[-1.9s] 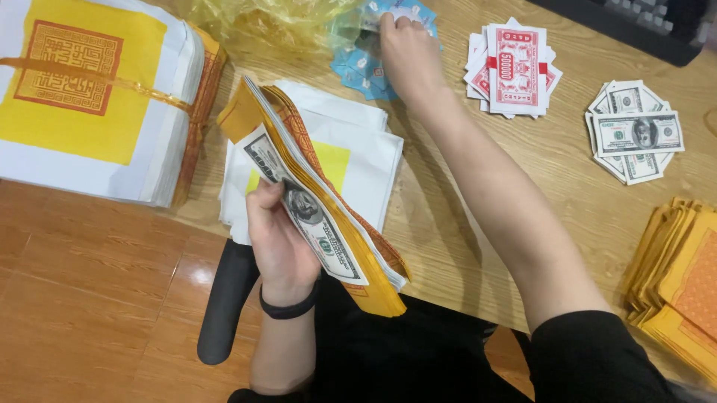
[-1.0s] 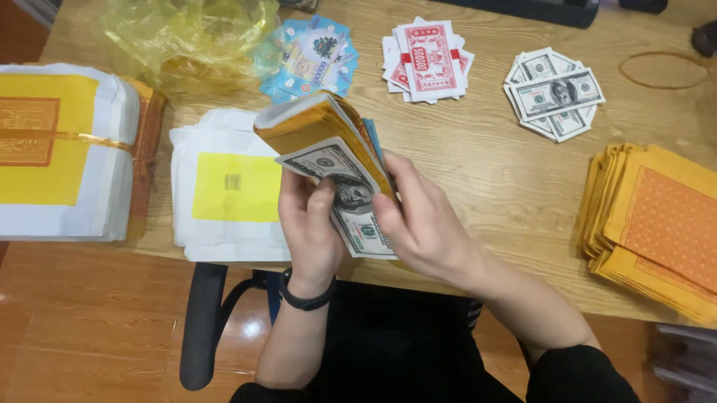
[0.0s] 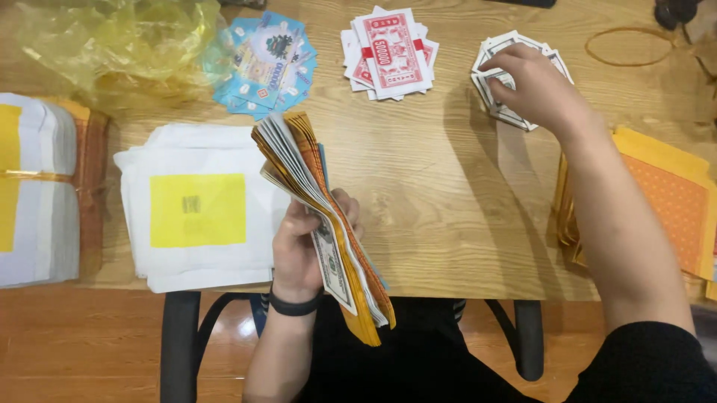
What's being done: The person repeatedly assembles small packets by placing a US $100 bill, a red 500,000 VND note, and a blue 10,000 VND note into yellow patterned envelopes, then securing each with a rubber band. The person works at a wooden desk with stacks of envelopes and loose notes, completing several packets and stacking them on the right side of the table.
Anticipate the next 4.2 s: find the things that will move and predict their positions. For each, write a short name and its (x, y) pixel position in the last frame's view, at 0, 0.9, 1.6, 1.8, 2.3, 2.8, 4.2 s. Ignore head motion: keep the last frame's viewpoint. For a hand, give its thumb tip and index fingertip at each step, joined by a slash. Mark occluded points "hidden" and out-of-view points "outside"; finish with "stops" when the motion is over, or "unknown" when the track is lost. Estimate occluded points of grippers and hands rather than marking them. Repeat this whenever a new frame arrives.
folded yellow paper packet with $100 bill: (325, 229) (300, 230) (366, 207) (374, 217) (370, 205) (303, 170) (41, 249)
blue banknote: (325, 174) (297, 177) hidden hidden hidden hidden hidden
red 500,000 note with red band: (393, 52) (388, 41) (399, 203) (414, 211) (410, 196) (373, 171) (81, 245)
left hand: (319, 223)/(320, 190) (284, 226)/(287, 195) (354, 191)/(358, 160) (359, 208)/(365, 168) (362, 192)/(352, 164) (327, 203)/(286, 169) (2, 278)/(9, 237)
right hand: (493, 83)/(482, 71) (365, 69)/(387, 24) (405, 235)/(365, 213) (414, 250)/(375, 227) (425, 277)/(390, 225) (353, 267)/(360, 165) (165, 35)/(149, 42)

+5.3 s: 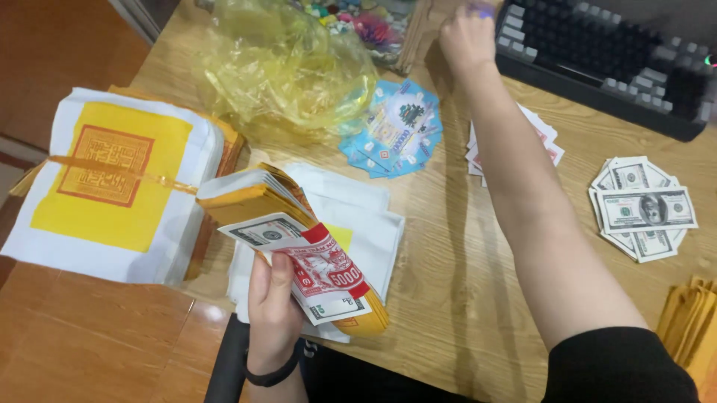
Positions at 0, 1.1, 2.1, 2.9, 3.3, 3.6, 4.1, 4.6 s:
folded yellow paper packet with $100 bill: (297, 249) (539, 372) (560, 369) (571, 363) (634, 380) (601, 359) outside outside
red 500,000 note with red band: (323, 266) outside (551, 397) (598, 345) (617, 395) (591, 371) outside outside
left hand: (280, 257)/(281, 221) (536, 366)/(529, 358) (553, 381)/(546, 358) outside (571, 390)/(585, 334) (557, 370)/(559, 325) outside/(636, 363) (555, 357)/(561, 339)
right hand: (450, 31)/(451, 32) (579, 391)/(569, 380) (555, 375)/(565, 360) (589, 375)/(618, 379) (633, 373)/(656, 356) (608, 365)/(601, 341) outside outside

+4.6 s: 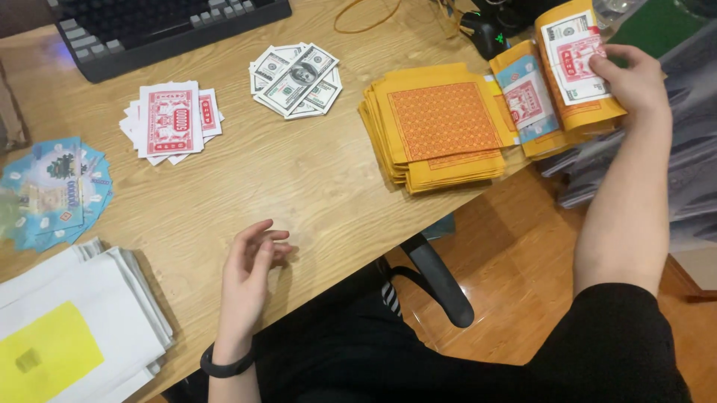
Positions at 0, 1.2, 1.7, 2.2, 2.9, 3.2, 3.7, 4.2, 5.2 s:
orange patterned paper sheet: (443, 118) (413, 129) (269, 227) (271, 230) (264, 242) (259, 241) (264, 237) (259, 240) (258, 242)
white paper sheet with yellow square: (39, 358) (39, 358) (39, 358) (50, 361) (250, 253) (250, 256) (253, 253) (254, 243) (248, 247)
left hand: (267, 242)/(271, 225) (67, 315)/(71, 297) (26, 310)/(16, 292) (17, 339)/(10, 329) (184, 264)/(182, 246) (189, 260)/(178, 240) (193, 262)/(168, 239) (198, 254)/(173, 230) (195, 237)/(143, 214)
right hand: (588, 58)/(597, 52) (426, 146)/(417, 130) (296, 204)/(293, 183) (298, 212)/(299, 180) (299, 223)/(294, 200) (296, 220)/(293, 195) (299, 220)/(297, 195) (300, 221)/(295, 195) (285, 224)/(282, 170)

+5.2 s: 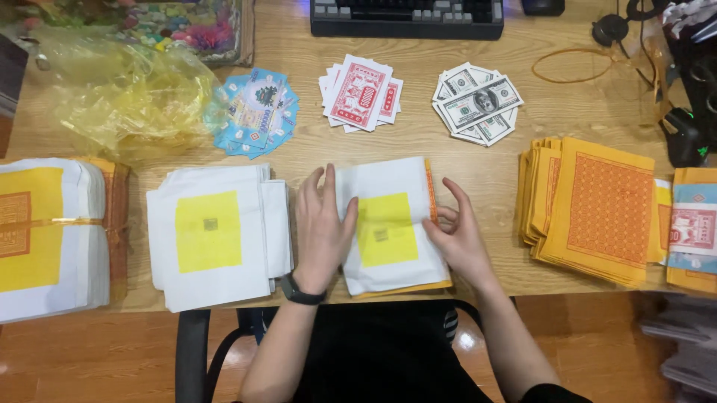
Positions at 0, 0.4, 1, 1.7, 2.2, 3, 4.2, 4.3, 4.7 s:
orange patterned paper sheet: (398, 229) (408, 241) (396, 222) (449, 263) (396, 229) (409, 214) (382, 226) (378, 215) (384, 208)
white paper sheet with yellow square: (387, 228) (408, 269) (399, 242) (460, 293) (424, 218) (412, 146) (413, 242) (410, 229) (377, 232)
$100 bill: (481, 103) (481, 103) (481, 103) (481, 103) (481, 103) (481, 103) (475, 96) (477, 83) (385, 203)
left hand: (355, 201)/(331, 165) (385, 234)/(391, 224) (361, 216)/(364, 218) (349, 268)/(394, 229) (389, 210)/(384, 197) (406, 254)/(405, 238) (379, 215)/(380, 204) (373, 206)/(373, 195) (378, 203)/(372, 174)
right hand: (424, 226)/(445, 180) (436, 235)/(424, 187) (485, 217)/(437, 192) (480, 226)/(467, 224) (441, 182)/(411, 162) (404, 197)/(418, 172) (489, 97)/(479, 82) (486, 82)/(478, 64) (395, 201)/(371, 196)

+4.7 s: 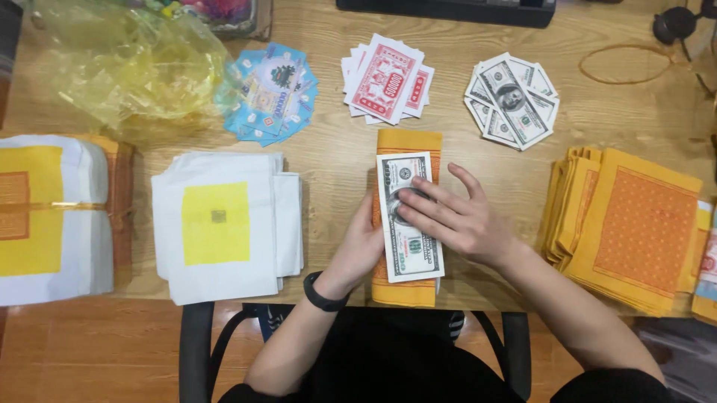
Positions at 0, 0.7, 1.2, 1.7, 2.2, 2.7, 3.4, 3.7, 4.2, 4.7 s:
orange patterned paper sheet: (407, 218) (276, 220) (230, 227) (225, 215) (329, 173) (308, 195) (307, 185) (330, 146) (359, 165) (372, 171)
white paper sheet with yellow square: (400, 250) (336, 248) (292, 251) (292, 241) (326, 238) (359, 234) (360, 224) (393, 184) (409, 221) (418, 223)
$100 bill: (410, 217) (275, 218) (231, 226) (230, 217) (331, 182) (309, 201) (306, 192) (330, 150) (361, 166) (373, 174)
blue banknote: (276, 90) (276, 90) (267, 95) (283, 82) (370, 168) (334, 162) (327, 148) hidden hidden hidden
red 500,000 note: (384, 78) (384, 78) (384, 78) (384, 78) (384, 78) (382, 78) (386, 54) (412, 124) (444, 152) (464, 171)
left hand: (401, 213)/(396, 180) (264, 224)/(254, 198) (215, 231)/(212, 208) (218, 223)/(210, 200) (322, 176)/(322, 149) (300, 200)/(304, 171) (297, 189)/(300, 160) (318, 159)/(317, 132) (345, 166)/(343, 135) (352, 172)/(356, 143)
right hand: (424, 220)/(397, 211) (319, 126)/(296, 115) (289, 106)/(246, 89) (282, 84)/(279, 78) (368, 163)/(347, 172) (417, 82)/(407, 62) (399, 63)/(384, 50) (394, 141)/(394, 128) (405, 172)/(413, 141) (417, 182)/(439, 133)

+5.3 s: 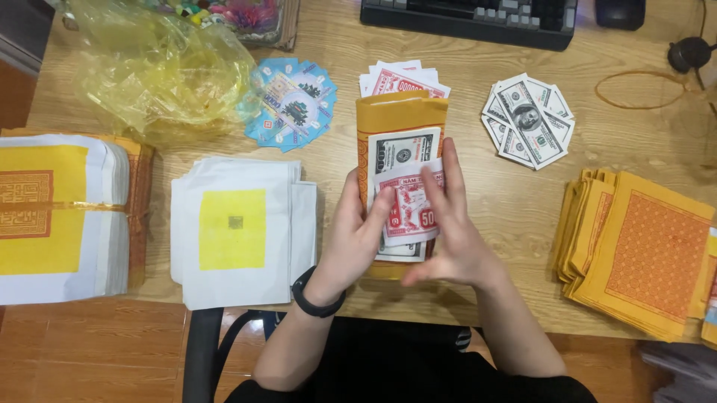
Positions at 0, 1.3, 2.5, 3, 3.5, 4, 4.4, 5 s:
orange patterned paper sheet: (401, 186) (147, 257) (182, 243) (345, 244) (419, 282) (458, 272) (445, 225) (452, 274)
white paper sheet with yellow square: hidden hidden (137, 203) (338, 205) (416, 224) (464, 243) (442, 214) (449, 287)
$100 bill: (404, 193) (151, 270) (186, 257) (347, 257) (414, 291) (459, 281) hidden hidden
red 500,000 note: (412, 204) (185, 264) (214, 254) (361, 265) (431, 306) (453, 300) (455, 279) (457, 241)
left hand: (386, 192)/(385, 157) (133, 272)/(140, 242) (170, 256)/(180, 229) (340, 251)/(349, 231) (408, 281)/(416, 264) (447, 292)/(443, 261) (484, 284)/(475, 274) (402, 347)/(425, 290)
right hand: (410, 285)/(438, 162) (206, 105)/(177, 103) (194, 126)/(207, 133) (373, 234)/(369, 237) (454, 274)/(445, 248) (458, 286)/(458, 271) (467, 266)/(471, 266) (467, 287)/(470, 267)

